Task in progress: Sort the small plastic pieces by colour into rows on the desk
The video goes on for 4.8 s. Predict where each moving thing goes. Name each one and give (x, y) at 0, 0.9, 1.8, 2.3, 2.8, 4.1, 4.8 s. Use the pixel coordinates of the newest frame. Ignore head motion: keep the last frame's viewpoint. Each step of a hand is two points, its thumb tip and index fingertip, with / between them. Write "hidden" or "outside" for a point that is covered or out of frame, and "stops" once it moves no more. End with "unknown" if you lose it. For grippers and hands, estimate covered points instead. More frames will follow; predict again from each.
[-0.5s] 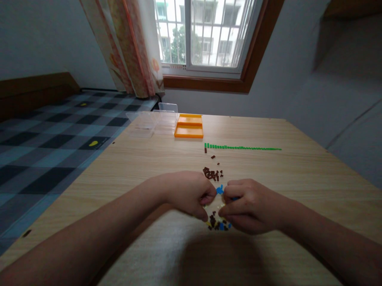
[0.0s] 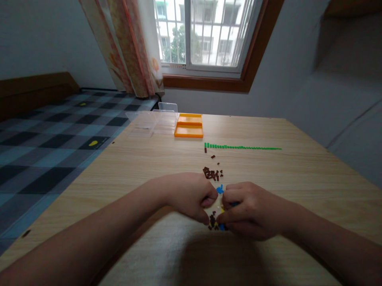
left hand: (205, 222)/(200, 209) (206, 234)/(201, 214) (210, 194)/(196, 189) (207, 203)/(195, 190) (210, 194)/(194, 185) (209, 203)/(196, 192) (210, 199)/(197, 188)
right hand: (229, 226)/(220, 227) (229, 224)/(225, 227) (228, 212)/(217, 215) (227, 201)/(214, 200) (229, 211)/(218, 214) (225, 207)/(219, 212) (228, 212)/(221, 218)

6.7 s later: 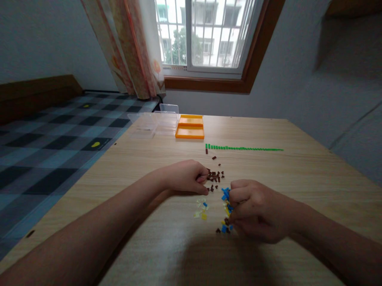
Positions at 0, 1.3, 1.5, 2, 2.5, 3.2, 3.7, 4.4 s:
left hand: (206, 194)/(196, 184) (217, 200)/(202, 193) (218, 211)/(207, 195) (225, 221)/(209, 204) (211, 218)/(203, 203) (218, 228)/(205, 212) (216, 194)/(205, 193) (220, 193)/(209, 188)
right hand: (238, 223)/(242, 231) (236, 219)/(228, 225) (237, 217)/(240, 225) (242, 227)/(246, 233) (240, 225)/(234, 232) (238, 228)/(232, 233) (231, 197)/(226, 198) (246, 219)/(246, 228)

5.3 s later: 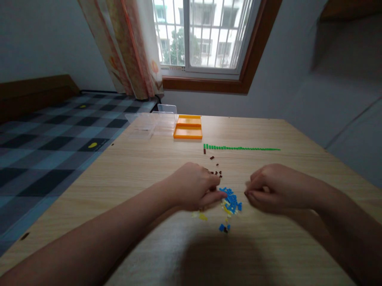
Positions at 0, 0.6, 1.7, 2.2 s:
left hand: (224, 196)/(207, 194) (207, 158)/(195, 172) (216, 180)/(212, 168) (218, 198)/(227, 165)
right hand: (255, 195)/(265, 205) (246, 221)/(236, 231) (243, 186)/(233, 187) (239, 178)/(228, 179)

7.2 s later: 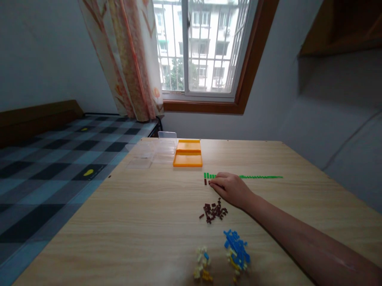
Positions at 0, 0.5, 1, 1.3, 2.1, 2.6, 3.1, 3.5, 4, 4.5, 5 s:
brown plastic brick: hidden hidden hidden hidden hidden (211, 194) (215, 186) (214, 185) stops
brown plastic brick: hidden hidden hidden hidden hidden hidden (209, 208) (206, 205) (205, 198) stops
right hand: (212, 184)/(210, 187) (212, 184)/(208, 187) (211, 184)/(208, 187) (212, 184)/(208, 186) (215, 193)/(209, 195) (216, 194)/(214, 201) (221, 188)/(215, 188) (218, 187)/(215, 189) (215, 184)/(211, 185) stops

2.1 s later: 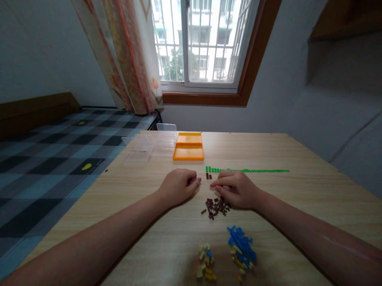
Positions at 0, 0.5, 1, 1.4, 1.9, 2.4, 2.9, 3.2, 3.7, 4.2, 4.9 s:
brown plastic brick: hidden (213, 189) (216, 180) (216, 179) (214, 177) stops
brown plastic brick: hidden hidden (210, 203) (208, 200) (206, 193) (206, 193) (206, 192) (206, 192) (208, 191) (219, 180) (217, 178)
left hand: (199, 180)/(189, 188) (201, 201)/(206, 203) (203, 207)/(211, 207) (203, 201)/(208, 203) (205, 192)/(206, 195) (205, 191)/(206, 194) (202, 184)/(202, 186) (201, 188)/(201, 191) (201, 193)/(204, 199) stops
right hand: (217, 188)/(210, 190) (218, 188)/(216, 196) (223, 182)/(217, 183) (220, 181)/(217, 183) (217, 178)/(213, 180) (217, 179)/(213, 181) (216, 178)/(212, 181) (217, 179)/(213, 180) (214, 192)/(208, 193) (222, 180)/(224, 189) (220, 177)/(225, 186)

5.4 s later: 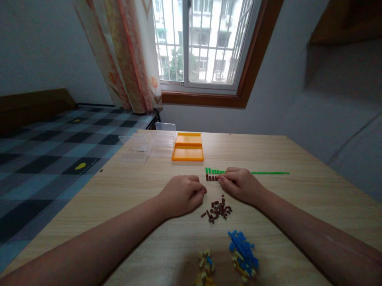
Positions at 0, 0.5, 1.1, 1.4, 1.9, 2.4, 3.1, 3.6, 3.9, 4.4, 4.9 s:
brown plastic brick: hidden hidden (216, 203) (216, 202) (213, 197) stops
brown plastic brick: hidden hidden (211, 205) (210, 203) (208, 200) stops
left hand: (201, 194)/(206, 198) (201, 201)/(210, 203) (202, 205)/(212, 208) (204, 203)/(209, 205) (207, 199)/(209, 202) (204, 197)/(209, 201) (202, 195)/(212, 198) (203, 195)/(212, 197) (204, 196)/(212, 197) (204, 211)/(205, 212) (204, 193)/(208, 196)
right hand: (220, 179)/(226, 190) (221, 190)/(219, 198) (220, 202)/(218, 206) (218, 204)/(217, 206) (214, 197)/(211, 200) (218, 187)/(216, 192) (226, 188)/(221, 191) (228, 195)/(225, 197) (232, 204)/(229, 205) (218, 194)/(216, 198) (220, 194)/(212, 199)

